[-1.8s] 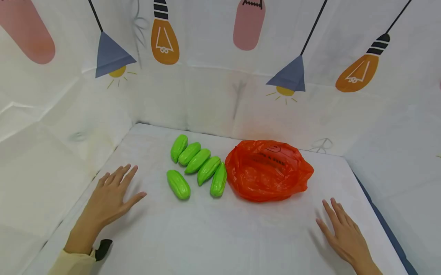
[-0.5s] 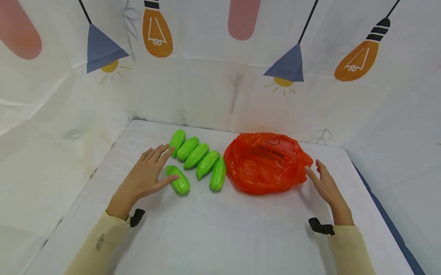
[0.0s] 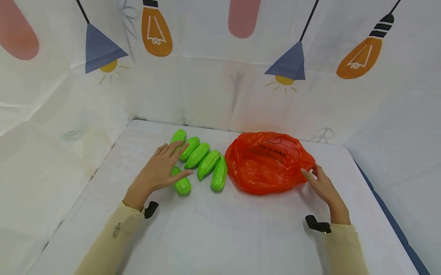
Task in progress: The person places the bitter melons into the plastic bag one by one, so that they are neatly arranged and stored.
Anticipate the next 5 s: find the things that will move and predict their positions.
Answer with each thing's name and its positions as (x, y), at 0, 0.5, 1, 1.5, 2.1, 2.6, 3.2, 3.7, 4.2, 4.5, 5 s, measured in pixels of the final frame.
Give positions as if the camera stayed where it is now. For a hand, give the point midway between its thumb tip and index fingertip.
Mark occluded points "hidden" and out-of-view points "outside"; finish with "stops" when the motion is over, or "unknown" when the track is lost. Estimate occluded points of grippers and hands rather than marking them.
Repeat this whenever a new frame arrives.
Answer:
green bitter melon: (181, 182) (181, 182) (181, 182) (181, 182) (181, 182) (181, 180) (179, 179) (189, 177) (216, 163) (235, 158) (244, 154)
left hand: (189, 159) (192, 160) (180, 155) unknown

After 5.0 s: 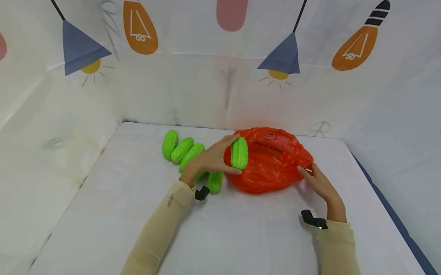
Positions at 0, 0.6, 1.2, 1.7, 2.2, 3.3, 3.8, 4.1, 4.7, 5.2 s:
green bitter melon: (239, 154) (246, 149) (268, 144) (261, 155) (258, 162) (255, 162) (252, 161) stops
left hand: (242, 153) (249, 149) (271, 143) (264, 155) (261, 163) (258, 161) (258, 161) (245, 164) (186, 138) (170, 143)

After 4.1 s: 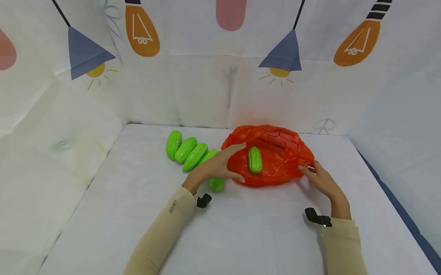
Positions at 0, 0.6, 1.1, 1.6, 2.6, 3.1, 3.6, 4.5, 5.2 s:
green bitter melon: (174, 144) (174, 144) (174, 144) (171, 144) (171, 143) (176, 133) (197, 131) (231, 141) (250, 146)
left hand: (247, 162) (189, 137) (174, 143) (172, 141) (170, 145) (175, 135) (195, 135) (231, 146) (252, 150)

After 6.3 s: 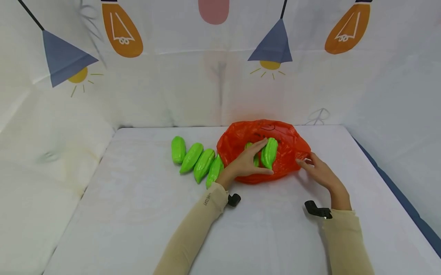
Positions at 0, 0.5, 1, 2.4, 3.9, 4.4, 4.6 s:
left hand: (273, 156) (273, 155) (268, 160) (231, 153) (176, 151) stops

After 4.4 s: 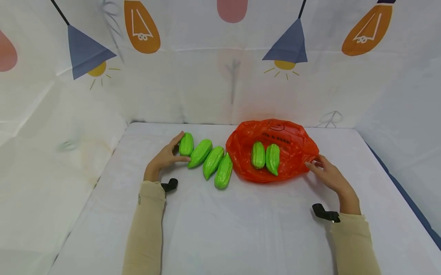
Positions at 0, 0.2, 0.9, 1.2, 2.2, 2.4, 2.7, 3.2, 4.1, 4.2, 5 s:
green bitter melon: (187, 145) (186, 144) (187, 142) (191, 140) (213, 142) (215, 143) (217, 144) (238, 147) (285, 150) (285, 151) (289, 157)
left hand: (186, 146) (186, 146) (186, 143) (190, 140) (213, 142) (214, 143) (217, 143) (238, 147) (288, 150) (289, 151) (294, 157)

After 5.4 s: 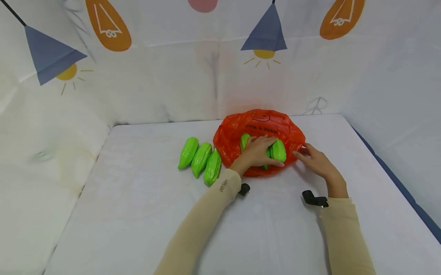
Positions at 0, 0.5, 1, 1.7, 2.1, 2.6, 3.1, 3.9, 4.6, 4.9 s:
green bitter melon: (188, 152) (188, 152) (188, 152) (188, 152) (188, 152) (188, 152) (188, 152) (187, 148) (188, 143) (194, 140)

